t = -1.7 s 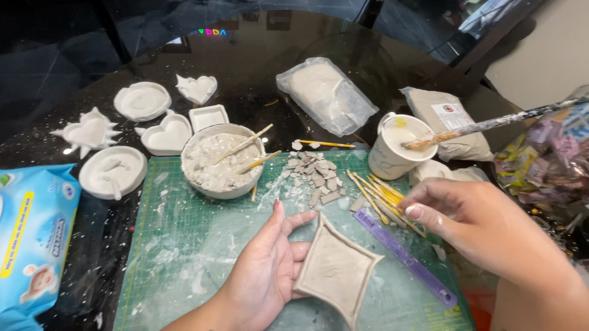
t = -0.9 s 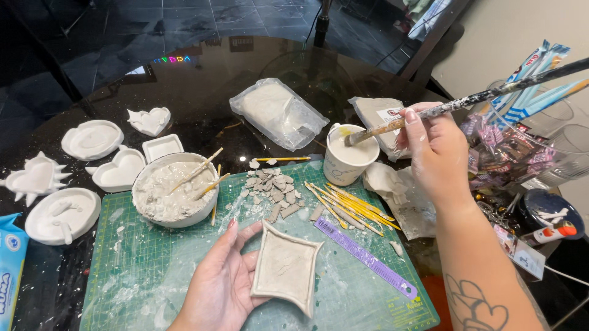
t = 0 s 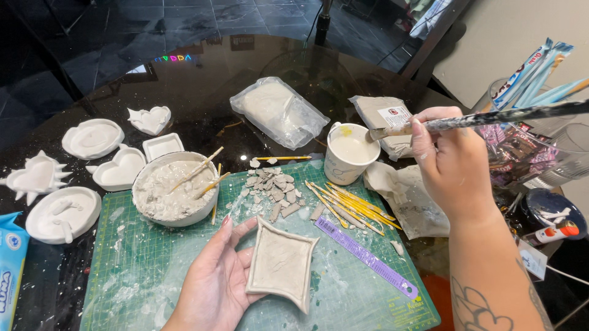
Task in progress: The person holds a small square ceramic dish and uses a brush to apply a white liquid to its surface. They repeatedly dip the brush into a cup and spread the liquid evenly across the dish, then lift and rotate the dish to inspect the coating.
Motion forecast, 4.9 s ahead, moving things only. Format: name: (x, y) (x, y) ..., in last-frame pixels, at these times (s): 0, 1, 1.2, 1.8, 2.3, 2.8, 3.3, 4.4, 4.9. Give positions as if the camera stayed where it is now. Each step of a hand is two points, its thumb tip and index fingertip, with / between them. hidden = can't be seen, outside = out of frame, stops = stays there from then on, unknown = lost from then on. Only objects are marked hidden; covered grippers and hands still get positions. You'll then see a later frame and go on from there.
square grey clay dish with pointed corners: (282, 263) (280, 262) (281, 264) (282, 264) (280, 264) (280, 264) (282, 265) (269, 251) (274, 252)
long black paint-spattered brush: (479, 120) (472, 182) (447, 196) (474, 181) (454, 235) (473, 190) (456, 222) (346, 276) (339, 277)
right hand: (420, 125)/(418, 128) (411, 170)/(429, 197) (393, 182)/(414, 200) (439, 178)/(442, 175) (403, 217)/(405, 223) (427, 198)/(421, 194) (402, 208)/(432, 213) (380, 292)/(357, 278) (355, 289)/(340, 282)

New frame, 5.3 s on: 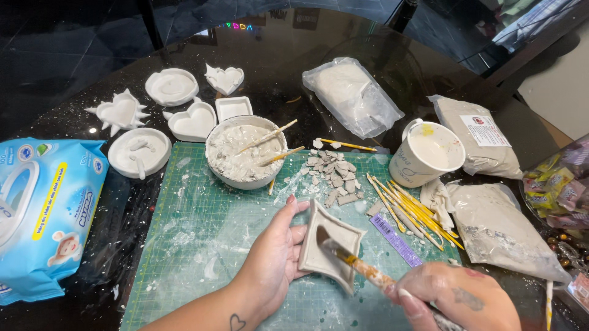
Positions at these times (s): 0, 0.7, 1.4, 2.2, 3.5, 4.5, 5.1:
square grey clay dish with pointed corners: (331, 246) (331, 261) (334, 267) (332, 265) (327, 258) (329, 264) (322, 271)
long black paint-spattered brush: (405, 296) (426, 295) (447, 283) (461, 283) (492, 254) (449, 217) (448, 196)
left hand: (291, 200)/(314, 205) (291, 204)/(311, 212) (295, 206)/(314, 211) (293, 206)/(314, 212) (306, 207)/(315, 206) (321, 212)/(318, 207) (327, 206)/(325, 202)
right hand: (407, 291)/(401, 305) (410, 278)/(399, 284) (427, 268)/(409, 270) (469, 265)/(448, 272) (526, 268)/(496, 251) (435, 236)/(408, 239) (430, 223)/(404, 227)

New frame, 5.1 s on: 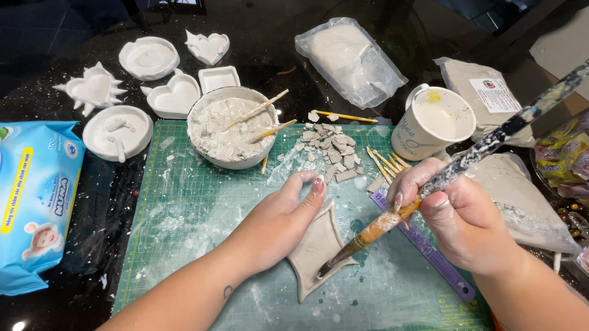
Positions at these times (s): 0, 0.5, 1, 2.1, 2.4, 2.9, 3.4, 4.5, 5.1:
long black paint-spattered brush: (456, 168) (458, 161) (456, 161) (433, 147) (428, 149) (429, 142) (411, 144) (397, 133) (378, 139)
left hand: (321, 184)/(320, 179) (309, 173)/(301, 163) (306, 188)/(286, 182) (304, 228)/(296, 203) (311, 246)/(302, 202) (311, 248)/(305, 199) (311, 249)/(307, 197) (311, 248)/(306, 193) (311, 247)/(305, 191)
right hand: (435, 199)/(405, 204) (453, 178)/(424, 182) (449, 178)/(421, 182) (391, 195)/(369, 202) (382, 208)/(361, 215) (391, 188)/(369, 197) (373, 194)/(358, 204) (365, 191)/(351, 202) (340, 215)/(335, 221)

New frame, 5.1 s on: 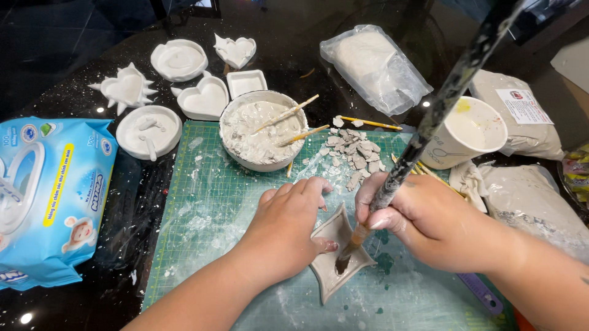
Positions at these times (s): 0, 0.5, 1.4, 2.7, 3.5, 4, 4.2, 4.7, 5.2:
long black paint-spattered brush: (419, 144) (341, 144) (223, 152) (384, 128) (275, 179) (343, 138) (267, 166) (333, 131) (327, 147)
left hand: (335, 250)/(330, 194) (337, 249)/(329, 193) (339, 228)/(325, 200) (329, 252)/(333, 203) (342, 246)/(351, 185) (339, 257)/(331, 204) (336, 255)/(335, 200) (342, 261)/(332, 195) (338, 257)/(326, 206)
right hand: (381, 218)/(368, 225) (346, 238)/(365, 241) (325, 256)/(341, 240) (385, 226)/(363, 231) (341, 240)/(334, 247) (381, 238)/(361, 240) (338, 238)/(332, 239) (370, 241)/(367, 231) (361, 227)/(348, 223)

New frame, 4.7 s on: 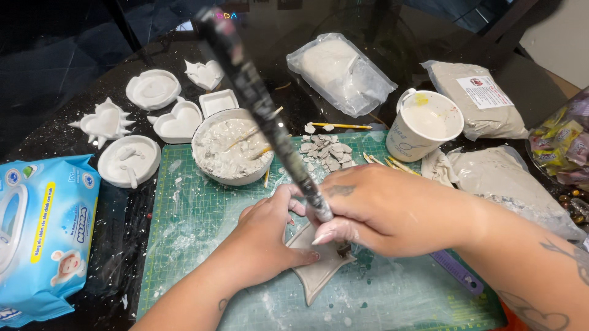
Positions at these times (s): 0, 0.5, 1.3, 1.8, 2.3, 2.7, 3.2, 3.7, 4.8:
long black paint-spattered brush: (281, 143) (277, 157) (496, 99) (508, 38) (543, 40) (436, 175) (426, 209) (421, 212) (424, 216)
left hand: (321, 261)/(307, 199) (318, 258)/(303, 211) (316, 260)/(305, 198) (318, 258)/(304, 198) (320, 245)/(303, 198) (288, 199)/(292, 190) (290, 202)/(291, 189) stops
right hand: (321, 238)/(326, 230) (312, 227)/(308, 224) (466, 94)/(457, 107) (479, 46)/(483, 60) (526, 22)/(532, 39) (386, 192)/(382, 200) (373, 219)/(376, 225) (354, 228)/(354, 229) (344, 237)/(346, 237)

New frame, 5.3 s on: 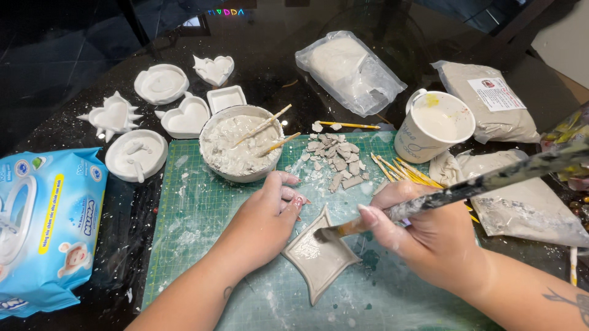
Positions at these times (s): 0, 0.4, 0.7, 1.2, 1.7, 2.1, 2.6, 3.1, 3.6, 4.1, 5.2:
long black paint-spattered brush: (442, 198) (437, 204) (431, 211) (441, 190) (440, 177) (438, 163) (434, 150) (419, 130) (360, 133) (430, 151) (360, 132)
right hand: (367, 213)/(367, 220) (356, 226)/(357, 230) (358, 231)/(357, 230) (369, 218)/(373, 233) (355, 232)/(362, 243) (363, 216)/(366, 228) (349, 221)/(351, 232) (356, 187)/(360, 195) (322, 213)/(324, 227) (361, 210)/(361, 215) (316, 187)/(355, 210)

